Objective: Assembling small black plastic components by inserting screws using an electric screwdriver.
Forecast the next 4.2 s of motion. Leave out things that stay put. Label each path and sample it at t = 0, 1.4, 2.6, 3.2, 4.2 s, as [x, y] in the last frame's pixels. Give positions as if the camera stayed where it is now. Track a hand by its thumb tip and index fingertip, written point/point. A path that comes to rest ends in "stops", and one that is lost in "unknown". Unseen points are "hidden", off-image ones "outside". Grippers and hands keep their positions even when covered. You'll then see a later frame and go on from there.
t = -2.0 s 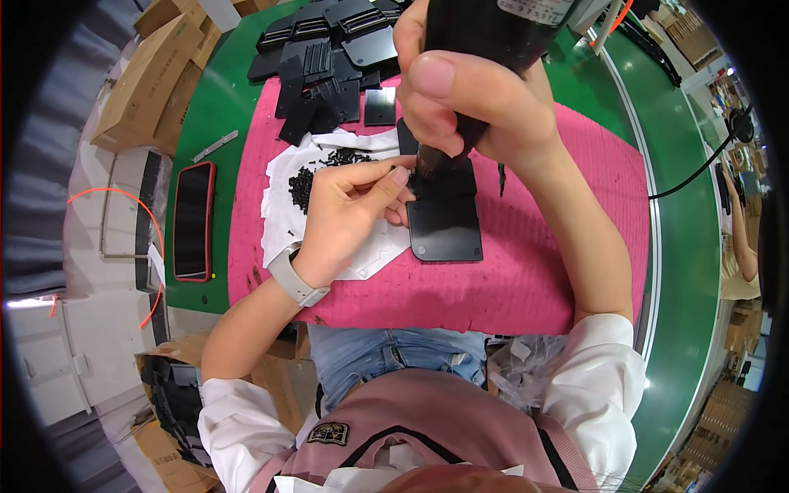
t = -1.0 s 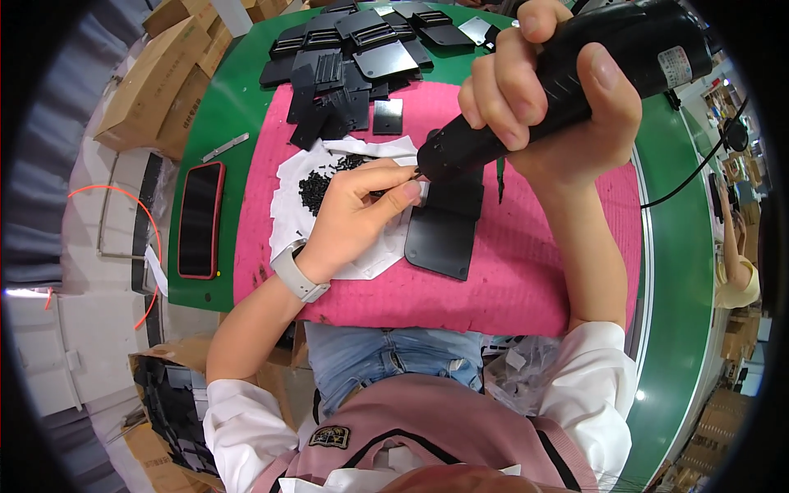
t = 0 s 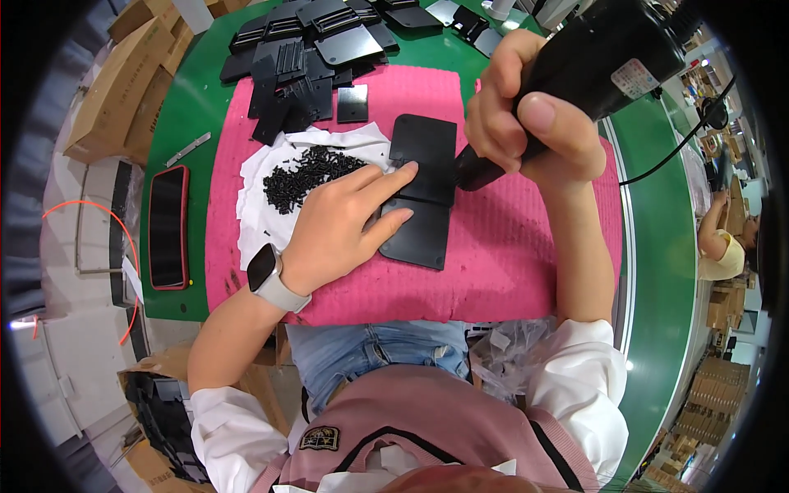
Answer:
black electric screwdriver: [561, 92] [581, 141] stops
black folding phone stand: [419, 192] [354, 149] [172, 377] [232, 480] hidden
left hand: [399, 215]/[414, 168] [330, 140]/[325, 81] [158, 375]/[163, 369] [242, 480]/[241, 487] [145, 216]/[128, 204]
right hand: [543, 105]/[508, 84] [457, 141]/[396, 55] [318, 134]/[306, 137] [303, 181]/[299, 172] [335, 60]/[364, 17]

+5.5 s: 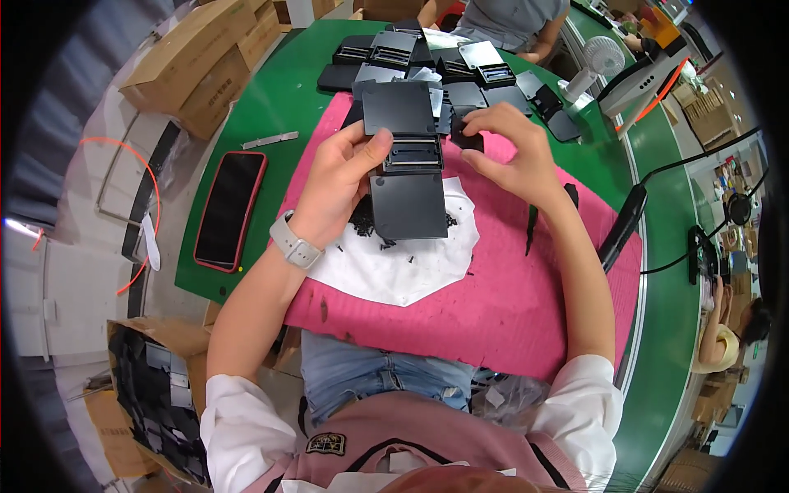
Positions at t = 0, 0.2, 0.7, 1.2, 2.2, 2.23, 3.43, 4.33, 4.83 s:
black electric screwdriver: [623, 228] [623, 228] [623, 228] [623, 228] [623, 228] [612, 239] [631, 264] [623, 261] [633, 248]
black folding phone stand: [404, 160] [407, 173] [412, 176] [545, 238] [514, 274] stops
small black plastic plate: [467, 131] [423, 168] [422, 160] [551, 222] [523, 272] stops
left hand: [389, 129]/[400, 128] [393, 139]/[404, 137] [397, 139]/[409, 140] [459, 251]/[468, 239] [468, 232]/[462, 224] [469, 236]/[463, 225] [499, 267]/[498, 262] [488, 270]/[491, 261] [502, 268]/[486, 246]
right hand: [473, 155]/[473, 136] [437, 189]/[434, 162] [428, 185]/[426, 159] [556, 247]/[563, 227] [600, 224]/[622, 221] [616, 212]/[640, 217] [701, 301]/[676, 223] [693, 271]/[657, 208] [674, 254]/[635, 192]

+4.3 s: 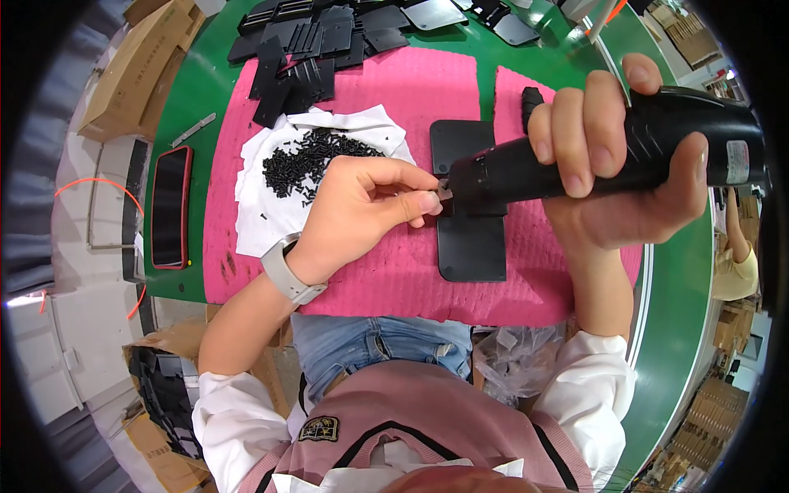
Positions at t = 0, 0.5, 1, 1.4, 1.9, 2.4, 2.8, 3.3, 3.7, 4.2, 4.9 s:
black electric screwdriver: [598, 154] [631, 135] [556, 119] [570, 148] [594, 140] [601, 162] [604, 169] [626, 162] [673, 169] [660, 162] [669, 169]
left hand: [432, 204]/[437, 192] [450, 198]/[436, 175] [457, 203]/[440, 184] [454, 206]/[438, 187] [417, 197]/[419, 184] [435, 187]/[423, 180] [454, 214]/[442, 205] [468, 236]/[451, 199] [453, 227]/[461, 188] [449, 225]/[458, 193] [458, 225]/[462, 196]
right hand: [725, 173]/[637, 62] [687, 143]/[592, 46] [492, 96]/[480, 70] [518, 126]/[500, 68] [712, 149]/[628, 57] [742, 223]/[681, 95] [747, 207]/[680, 89] [730, 123]/[626, 46] [668, 153]/[597, 78] [642, 182]/[591, 122] [639, 186]/[578, 118]

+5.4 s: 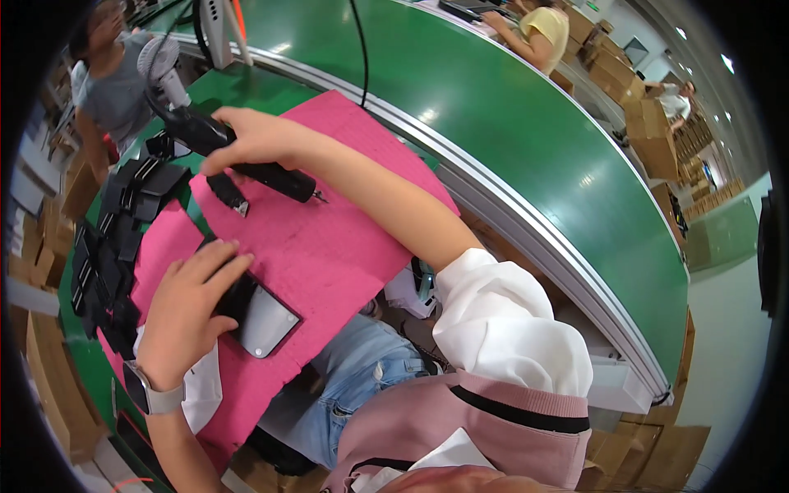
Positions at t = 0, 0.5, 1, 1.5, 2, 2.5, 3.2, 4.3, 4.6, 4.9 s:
black electric screwdriver: [244, 155] [264, 137] stops
black folding phone stand: [244, 299] [208, 271] [152, 286] outside outside hidden hidden hidden hidden hidden
black folding phone stand: hidden hidden hidden hidden hidden hidden [150, 185] [120, 339] [125, 341] [139, 324]
small black plastic plate: [234, 293] [224, 416] [231, 488] outside hidden hidden hidden hidden hidden hidden
small black plastic plate: hidden hidden hidden hidden hidden hidden hidden [99, 294] [121, 336] [128, 316]
left hand: [228, 325]/[245, 261] [213, 302]/[187, 279] [155, 301]/[113, 262] outside outside outside [104, 370]/[92, 365] [105, 339]/[110, 316] [110, 337]/[118, 316] [109, 334]/[120, 322]
right hand: [206, 172]/[213, 150] [228, 143]/[215, 115] [211, 255]/[194, 259] [230, 168]/[229, 161] [207, 175]/[213, 177] [239, 147]/[240, 139] [170, 162]/[157, 144] [125, 291]/[107, 280] [150, 340]/[126, 331] [157, 310]/[136, 302]

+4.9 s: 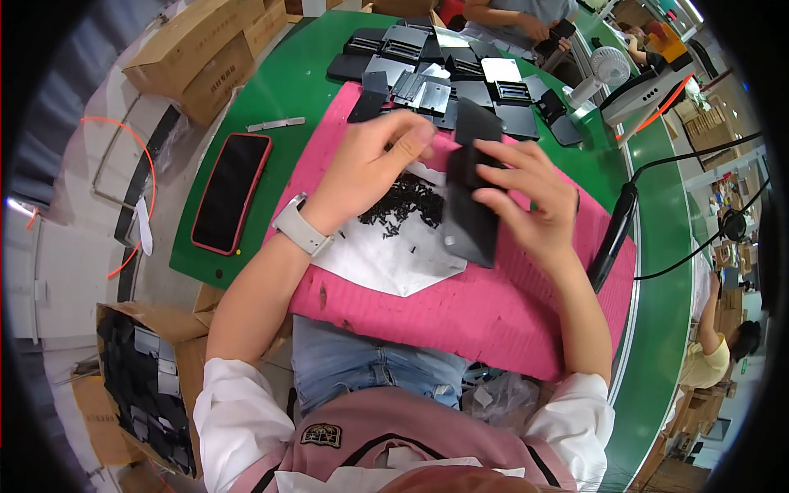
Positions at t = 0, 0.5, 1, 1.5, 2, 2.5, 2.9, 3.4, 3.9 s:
black electric screwdriver: [614, 237] [614, 237] [602, 231] [641, 167] [641, 180] [607, 176] [611, 169] [604, 167] [596, 180]
black folding phone stand: [472, 182] [491, 231] [491, 231] [491, 231] [491, 231] [491, 231] [491, 231] [491, 234] [486, 239]
small black plastic plate: [481, 168] [499, 227] [499, 227] [499, 227] [499, 227] [499, 227] [499, 227] [500, 230] [495, 236]
left hand: [433, 132]/[430, 135] [413, 194]/[410, 186] [425, 174]/[423, 172] [480, 212]/[479, 216] [467, 227]/[467, 224] [474, 240]/[467, 223] [476, 217]/[461, 194] [480, 226]/[461, 212] [475, 230]/[457, 213]
right hand: [480, 194]/[486, 169] [572, 197]/[581, 181] [594, 196]/[605, 211] [685, 131]/[626, 64] [699, 172]/[650, 126] [689, 149]/[634, 109] [658, 164]/[587, 124] [610, 177]/[563, 150] [575, 204]/[536, 154]

